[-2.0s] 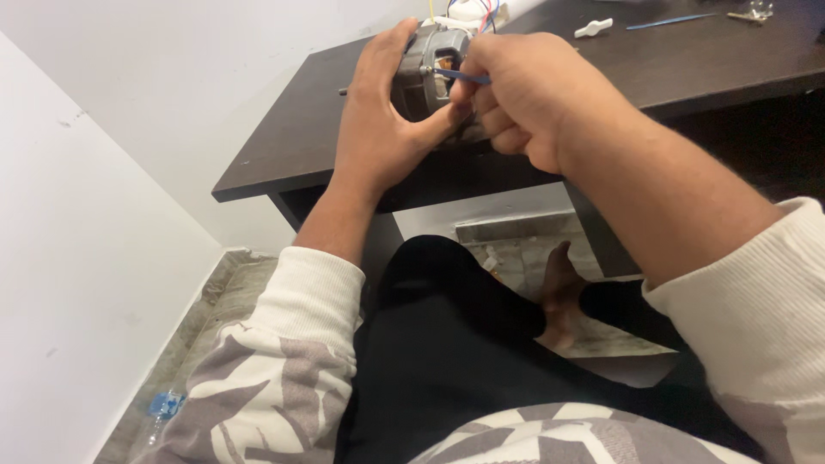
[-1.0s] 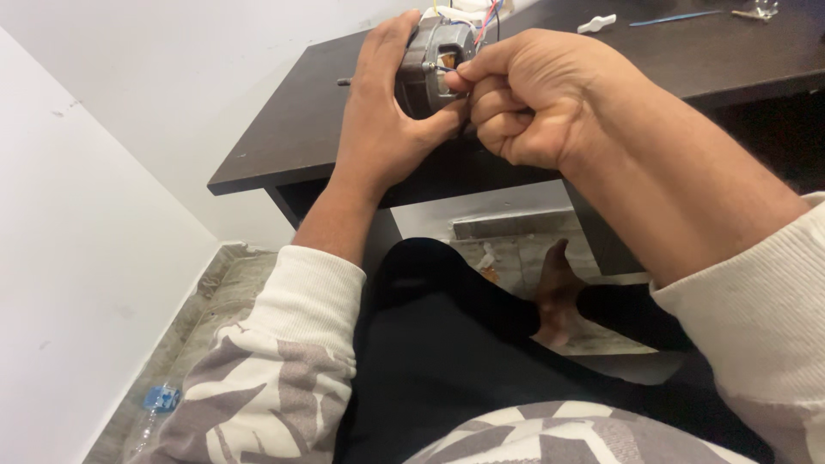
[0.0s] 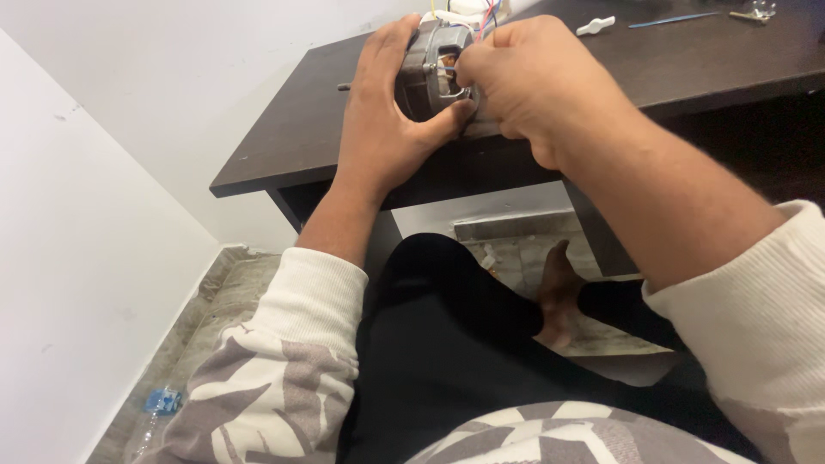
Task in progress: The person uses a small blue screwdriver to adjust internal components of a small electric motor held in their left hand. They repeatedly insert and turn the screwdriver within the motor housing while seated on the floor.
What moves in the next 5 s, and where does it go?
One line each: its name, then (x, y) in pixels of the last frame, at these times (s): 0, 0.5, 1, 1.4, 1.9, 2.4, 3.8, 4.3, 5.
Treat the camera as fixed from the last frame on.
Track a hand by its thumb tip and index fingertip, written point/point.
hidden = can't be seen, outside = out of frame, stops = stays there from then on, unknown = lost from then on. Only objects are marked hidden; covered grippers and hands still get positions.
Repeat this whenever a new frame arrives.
small blue screwdriver: (449, 70) (479, 55) (450, 72) (457, 66) (480, 64) (474, 70) (468, 63) (459, 74) (479, 48)
right hand: (463, 68)/(466, 83) (453, 63)/(471, 56) (470, 64)/(468, 91) (479, 51)/(467, 80) (482, 72)/(476, 65) (471, 81)/(470, 65) (473, 67)/(468, 58) (472, 66)/(474, 86) (449, 51)/(462, 56)

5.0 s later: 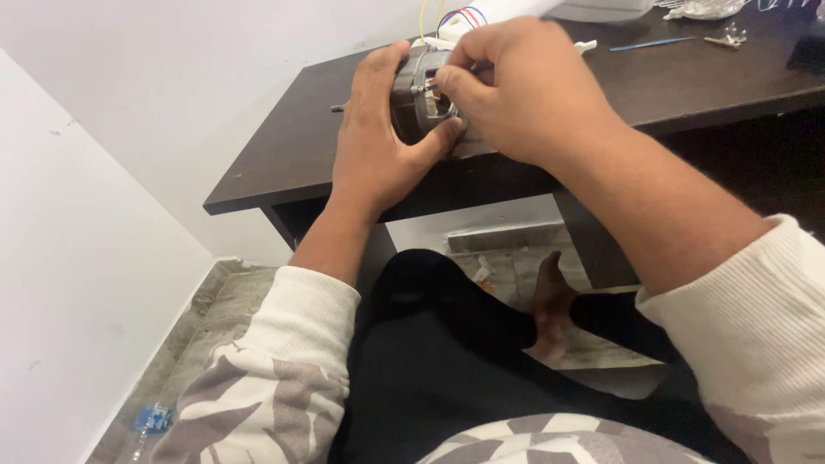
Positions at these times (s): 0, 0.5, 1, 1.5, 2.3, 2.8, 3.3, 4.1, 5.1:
small blue screwdriver: (472, 72) (443, 87) (443, 84) (433, 89) (439, 104) (432, 103) stops
left hand: (454, 130)/(399, 46) (448, 114)/(378, 80) (467, 125)/(379, 84) (457, 112)/(377, 84) (465, 117)/(380, 91) (470, 121)/(378, 92) (471, 119)/(379, 88) (464, 118)/(375, 87) (460, 119)/(373, 87)
right hand: (442, 75)/(456, 79) (462, 80)/(452, 104) (454, 79)/(452, 94) (445, 85)/(451, 100) (452, 92)/(451, 113) (454, 107)/(459, 118) (455, 76)/(456, 111) (447, 96)/(458, 111) (447, 92)/(437, 107)

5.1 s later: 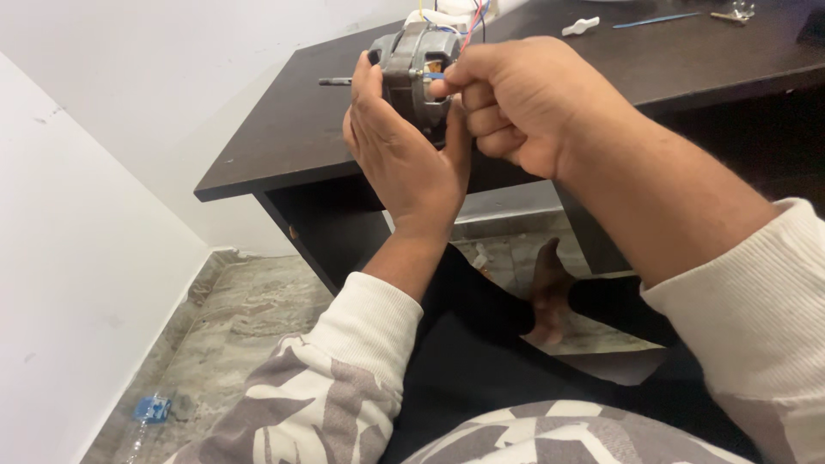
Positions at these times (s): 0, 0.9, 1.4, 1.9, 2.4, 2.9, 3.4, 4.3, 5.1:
small blue screwdriver: (436, 76) (437, 80) (437, 79) (436, 78) (437, 75) (439, 72) (460, 66) (469, 67) (454, 79)
right hand: (450, 68)/(439, 85) (455, 74)/(466, 84) (451, 71)/(445, 94) (449, 78)/(439, 92) (452, 68)/(462, 97) (450, 82)/(457, 96) (441, 78)/(447, 68) (449, 79)/(457, 76) (431, 72)/(443, 74)

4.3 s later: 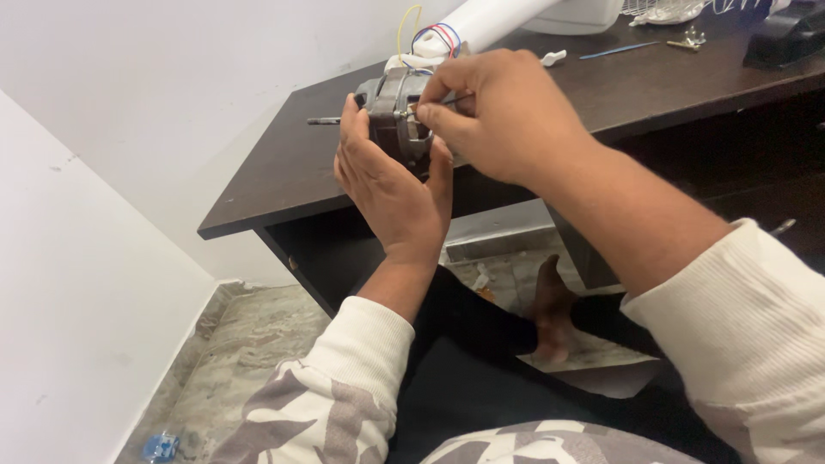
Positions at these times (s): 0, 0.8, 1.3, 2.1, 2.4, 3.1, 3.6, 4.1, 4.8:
small blue screwdriver: (449, 102) (434, 114) (431, 113) (431, 112) (432, 111) (441, 111) (433, 105) (426, 100) (443, 112)
left hand: (444, 134)/(360, 109) (441, 129)/(359, 107) (443, 135)/(364, 105) (448, 127)/(359, 107) (444, 137)/(366, 104) (450, 131)/(365, 108) (457, 120)/(367, 100) (334, 87)/(356, 99) (421, 58)/(411, 81)
right hand: (430, 113)/(439, 109) (413, 109)/(424, 110) (438, 103)/(435, 126) (421, 115)/(433, 113) (449, 90)/(437, 132) (432, 114)/(439, 105) (425, 97)/(436, 111) (444, 88)/(444, 112) (430, 108)/(428, 119)

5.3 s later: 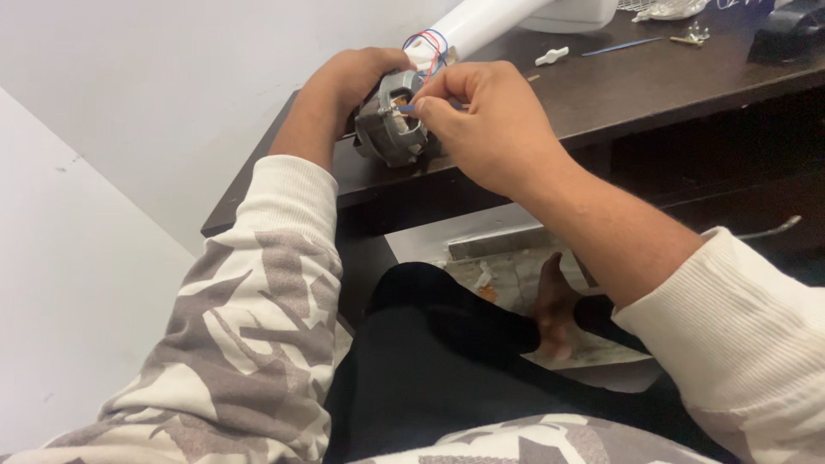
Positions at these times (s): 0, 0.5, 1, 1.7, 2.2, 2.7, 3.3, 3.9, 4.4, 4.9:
grey electric motor on white fan stand: (392, 119) (393, 118) (397, 121) (398, 122) (393, 111) (389, 96) (385, 98) (389, 99) stops
small blue screwdriver: (412, 108) (417, 109) (441, 100) (441, 108) (429, 78) (420, 85) (411, 92) (439, 76) (418, 89) (417, 82)
left hand: (404, 60)/(407, 82) (401, 59)/(403, 82) (407, 58)/(409, 79) (411, 61)/(405, 85) (395, 53)/(391, 83) (398, 40)/(391, 53) (393, 37)/(368, 53) (388, 36)/(363, 52) (390, 35)/(358, 52) (390, 34)/(356, 52)
right hand: (423, 102)/(423, 115) (427, 104)/(426, 117) (424, 108)/(424, 100) (438, 120)/(434, 113) (435, 92)/(430, 84) (418, 66)/(426, 70) (416, 87)/(421, 94) (417, 93)/(417, 87) (433, 77)/(431, 100) (418, 87)/(417, 79)

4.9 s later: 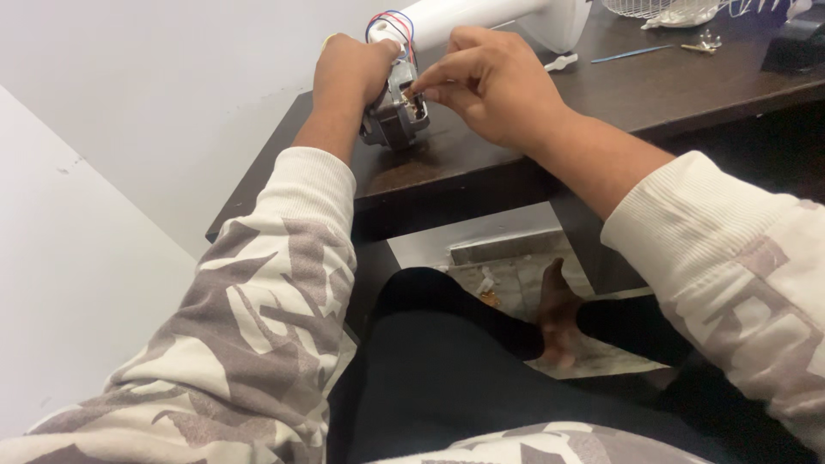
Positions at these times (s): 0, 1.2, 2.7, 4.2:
small blue screwdriver: (420, 90) (437, 90) (434, 93) (433, 76)
left hand: (394, 44)/(360, 61) (390, 44)/(358, 60) (387, 44)/(365, 63) (377, 38)/(359, 61)
right hand: (422, 95)/(420, 87) (430, 98)/(439, 90) (423, 92)/(436, 99) (428, 86)/(431, 81)

